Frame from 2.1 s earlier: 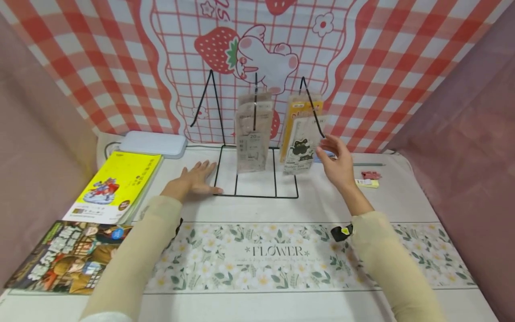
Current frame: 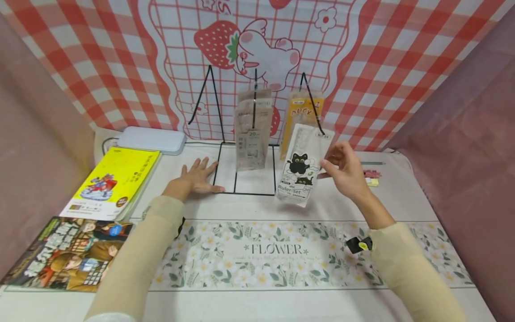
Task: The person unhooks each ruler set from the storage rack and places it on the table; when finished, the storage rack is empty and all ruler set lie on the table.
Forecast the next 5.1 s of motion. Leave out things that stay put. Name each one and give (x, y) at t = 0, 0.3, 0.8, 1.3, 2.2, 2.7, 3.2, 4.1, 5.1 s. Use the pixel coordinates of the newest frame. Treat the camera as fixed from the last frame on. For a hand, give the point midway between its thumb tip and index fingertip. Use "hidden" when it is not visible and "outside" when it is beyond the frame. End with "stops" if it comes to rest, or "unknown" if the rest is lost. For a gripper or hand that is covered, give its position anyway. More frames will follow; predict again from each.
white black-cat ruler set: (303, 165) (307, 165) (311, 178) (328, 186) (405, 235) stops
yellow duck ruler set: (299, 119) (299, 119) (299, 119) (299, 119) (299, 119) (299, 119) (299, 119) (289, 128) (300, 156)
right hand: (323, 157) (328, 157) (333, 160) (349, 167) (408, 210) (413, 214) unknown

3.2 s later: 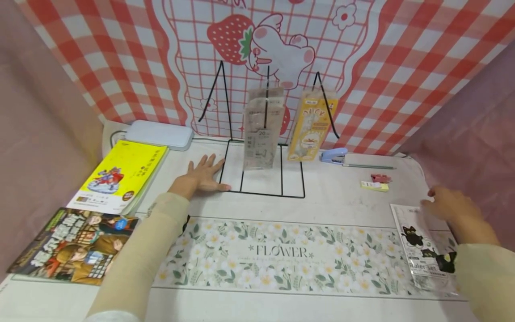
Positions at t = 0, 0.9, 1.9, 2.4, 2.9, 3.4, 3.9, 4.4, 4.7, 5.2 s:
yellow duck ruler set: (312, 128) (309, 129) (319, 160) (325, 176) (350, 212) (377, 245) (383, 248) stops

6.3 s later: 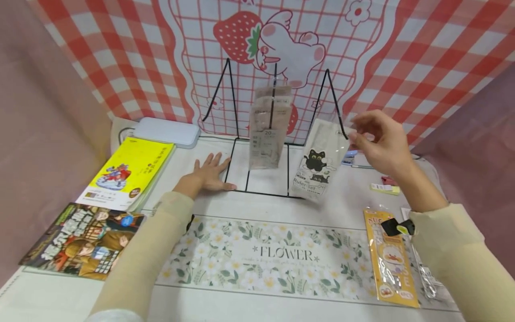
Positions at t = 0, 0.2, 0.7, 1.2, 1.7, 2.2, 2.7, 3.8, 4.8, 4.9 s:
white black-cat ruler set: (319, 161) (321, 171) (328, 197) (351, 235) (346, 242) (345, 245) (344, 249) stops
pale pink ruler set: (267, 136) (267, 136) (267, 136) (267, 136) (267, 136) (267, 136) (267, 136) (267, 136) (265, 165) (265, 169)
right hand: (349, 129) (352, 139) (361, 164) (364, 191) (353, 197) (354, 199) (355, 198) (287, 121) (285, 130) (285, 133)

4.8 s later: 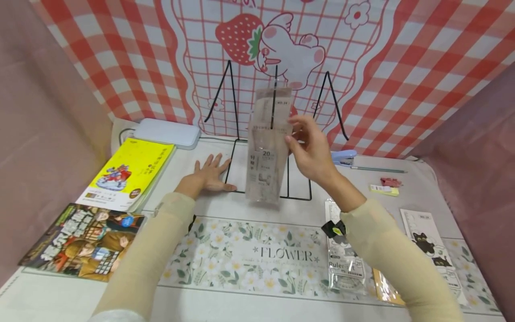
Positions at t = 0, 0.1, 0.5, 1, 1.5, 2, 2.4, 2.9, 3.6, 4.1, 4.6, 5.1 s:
pale pink ruler set: (266, 165) (266, 168) (265, 180) (294, 225) (307, 241) (307, 249) stops
white black-cat ruler set: (271, 111) (271, 111) (271, 111) (271, 111) (271, 111) (271, 111) (271, 111) (271, 111) (271, 111) (268, 123) (264, 143) (262, 165)
right hand: (286, 130) (286, 132) (287, 143) (309, 181) (319, 199) (321, 211) (325, 209) (329, 204) (293, 130) (286, 105) (286, 116) (286, 134)

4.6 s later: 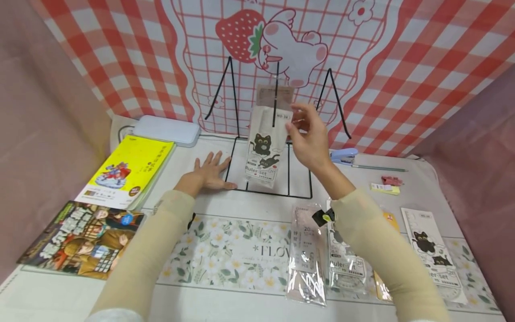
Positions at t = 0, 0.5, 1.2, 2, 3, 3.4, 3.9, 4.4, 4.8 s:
white black-cat ruler set: (266, 146) (264, 168) (265, 185) (271, 235) (270, 247) stops
pale pink ruler set: (274, 97) (274, 97) (274, 97) (274, 97) (274, 97) (274, 97) (274, 97) (277, 122) (273, 137)
right hand: (287, 115) (287, 134) (290, 150) (291, 193) (294, 208) (293, 205) (289, 130) (287, 103) (286, 108)

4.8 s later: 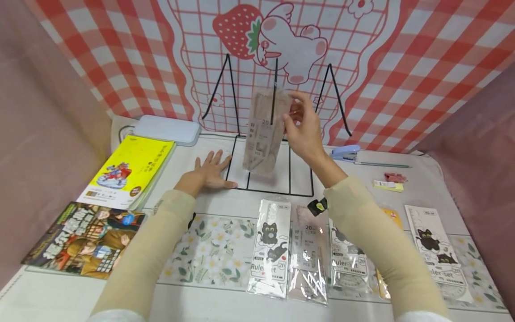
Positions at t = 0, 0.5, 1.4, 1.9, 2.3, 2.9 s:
pale pink ruler set: (266, 132) (266, 157) (260, 172) (247, 208) (241, 227) (236, 240)
right hand: (285, 105) (285, 129) (282, 144) (268, 171) (263, 186) (261, 200)

